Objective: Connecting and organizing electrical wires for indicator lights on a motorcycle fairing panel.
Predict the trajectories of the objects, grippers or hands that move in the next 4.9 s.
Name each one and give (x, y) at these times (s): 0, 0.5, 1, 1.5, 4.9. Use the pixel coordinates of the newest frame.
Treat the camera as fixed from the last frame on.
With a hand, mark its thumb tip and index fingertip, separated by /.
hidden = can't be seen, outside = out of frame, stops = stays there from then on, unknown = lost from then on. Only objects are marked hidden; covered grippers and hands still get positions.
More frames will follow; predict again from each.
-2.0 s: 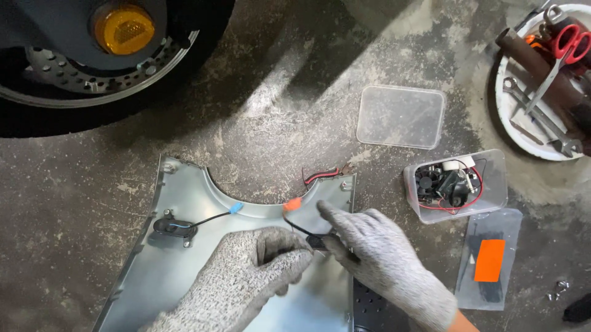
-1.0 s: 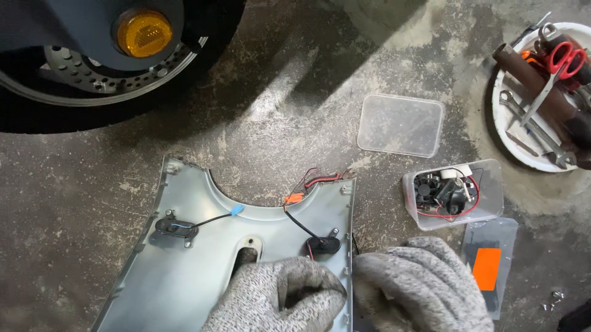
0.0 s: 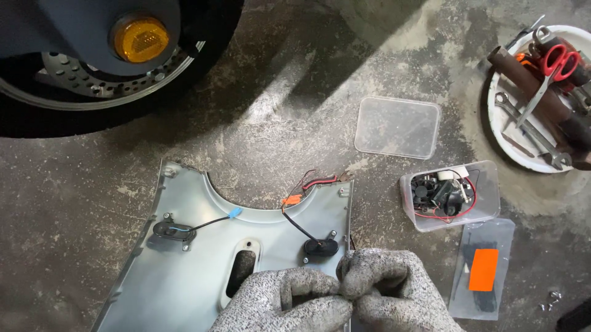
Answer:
thin red wire: (343, 292) (336, 282) (331, 272) (321, 265) hidden
left hand: (337, 313)/(335, 299) (335, 323)/(327, 297) (330, 299)/(338, 295) (323, 286)/(327, 289) outside
right hand: (363, 309)/(358, 286) (361, 315)/(354, 300) (356, 283)/(358, 271) (355, 282)/(342, 234) (353, 286)/(333, 262)

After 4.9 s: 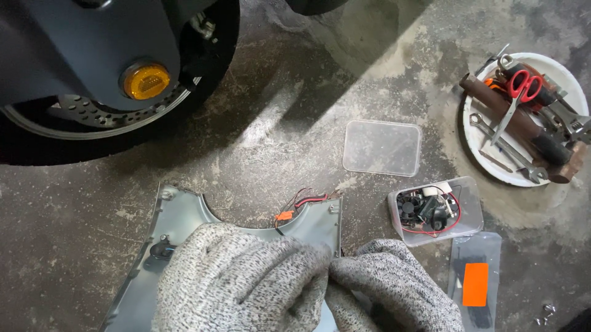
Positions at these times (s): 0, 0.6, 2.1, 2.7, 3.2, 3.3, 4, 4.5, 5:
thin red wire: hidden hidden (327, 265) (321, 236) (321, 237) (327, 238) (329, 305) (309, 237) (292, 268)
left hand: outside (293, 270)/(300, 253) (318, 279)/(315, 243) (316, 278)/(324, 249) (317, 283)/(323, 257) (316, 284)/(323, 260) (324, 294)/(332, 266) (326, 288)/(325, 275) (286, 282)/(278, 270)
right hand: (343, 293)/(323, 270) (333, 285)/(337, 263) (332, 275)/(350, 249) (326, 283)/(350, 246) (321, 289)/(340, 250) (322, 291)/(342, 249) (349, 274)/(355, 240) (342, 262)/(346, 232) (362, 239)/(356, 204)

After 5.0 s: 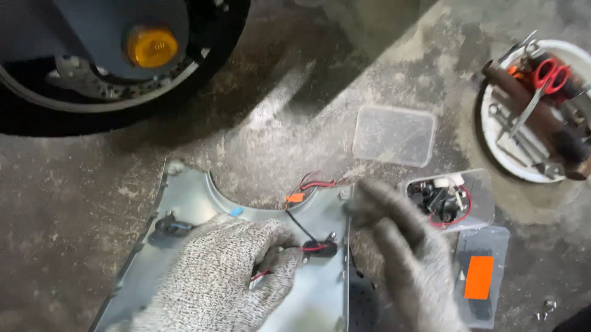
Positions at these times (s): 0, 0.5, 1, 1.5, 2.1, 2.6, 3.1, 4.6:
thin red wire: (300, 251) (276, 249) (266, 229) (280, 259) (292, 217) (274, 248) (274, 253) (264, 260)
left hand: (293, 265)/(285, 252) (266, 255)/(256, 252) (258, 238)/(249, 233) (291, 231)/(277, 247) (289, 223)/(274, 240) (290, 226)/(274, 246) (291, 227)/(276, 244) (287, 218)/(270, 231)
right hand: (375, 224)/(369, 187) (316, 239)/(327, 186) (296, 206)/(296, 184) (304, 212)/(299, 190) (303, 215)/(301, 194) (304, 217)/(299, 194) (304, 217)/(299, 195) (302, 223)/(298, 199)

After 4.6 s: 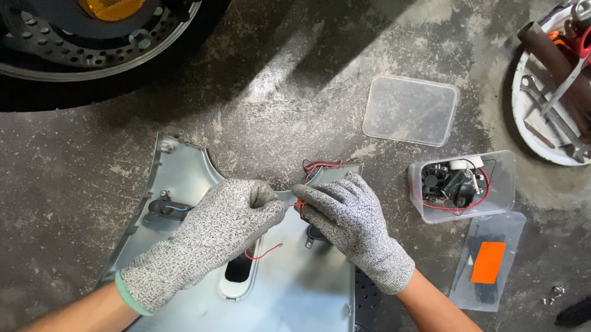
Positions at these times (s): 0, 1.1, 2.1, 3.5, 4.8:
silver fairing panel: (240, 247) (240, 247) (240, 247) (240, 247) (253, 236)
thin red wire: (260, 255) (277, 181) hidden hidden hidden
left hand: (285, 210)/(267, 223) (298, 201)/(279, 185) (298, 211)/(290, 195) (296, 226)/(310, 197) (296, 233)/(301, 216)
right hand: (303, 214)/(299, 188) (302, 218)/(302, 195) (303, 217)/(303, 189) (308, 225)/(303, 201) (355, 297)/(336, 274)

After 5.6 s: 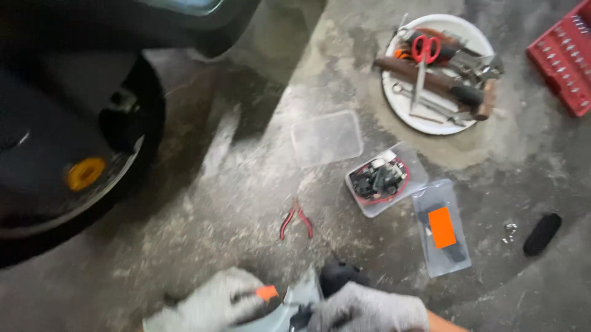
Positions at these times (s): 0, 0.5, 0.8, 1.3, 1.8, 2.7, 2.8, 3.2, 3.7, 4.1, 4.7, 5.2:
silver fairing panel: (282, 315) (289, 307) (290, 313) outside stops
thin red wire: hidden (250, 255) (256, 260) (240, 248) (234, 256) (244, 258) (243, 257) (245, 259) stops
orange connector on black cable: (267, 292) (279, 307) (283, 312) (268, 296) (263, 300) (270, 295) stops
black zip tie: (328, 246) (325, 227) (321, 232) (313, 243) (285, 254) (277, 276) (282, 281) (280, 274) (271, 287) (267, 287) (269, 282) (269, 273)
left hand: (263, 308)/(260, 305) (275, 309)/(276, 298) (276, 319)/(278, 303) (257, 307)/(261, 292) (249, 311)/(259, 294) (259, 308)/(268, 290) (259, 308)/(268, 290) (264, 308)/(271, 289) (269, 301)/(266, 297) (269, 296)/(264, 295) (262, 298)/(261, 267) (264, 326)/(274, 314)
right hand: outside/(317, 331) (328, 248)/(339, 241) (329, 249)/(340, 249) (315, 244)/(317, 246) (298, 258)/(291, 249) (290, 282)/(288, 273) (290, 278)/(288, 274) (289, 271)/(288, 268) (278, 278)/(283, 285) (278, 292)/(277, 283) (277, 296)/(280, 290) (278, 296)/(276, 292)

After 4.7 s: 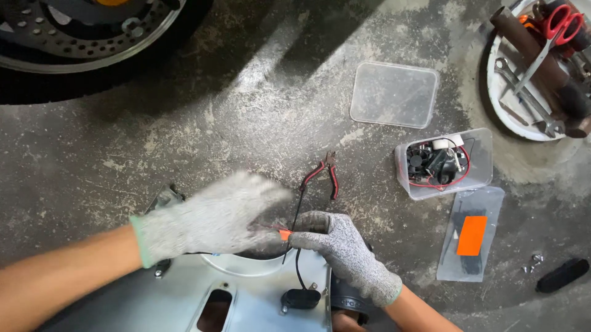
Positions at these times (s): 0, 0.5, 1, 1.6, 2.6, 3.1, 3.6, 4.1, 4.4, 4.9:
thin red wire: (264, 196) (266, 195) (285, 183) (279, 186) (276, 186) (276, 185) (275, 185) (271, 191) (268, 193) (289, 189)
black zip tie: (295, 223) (299, 212) (305, 222) (307, 217) hidden hidden hidden (289, 233) (293, 227) (302, 217)
left hand: (280, 239)/(285, 205) (266, 270)/(280, 261) (289, 247)/(290, 235) (301, 236)/(298, 225) (294, 253)/(310, 223) (295, 238)/(304, 224) (294, 242)/(305, 225) (261, 252)/(290, 236) (258, 259)/(274, 254) (282, 249)/(286, 237)
right hand: (293, 242)/(294, 237) (295, 242)/(290, 238) (299, 238)/(296, 228) (294, 239)/(292, 240) (295, 235)/(284, 229) (290, 237)/(281, 233) (285, 243)/(273, 235) (289, 239)/(283, 242) (288, 240)/(283, 244) (290, 235)/(281, 229)

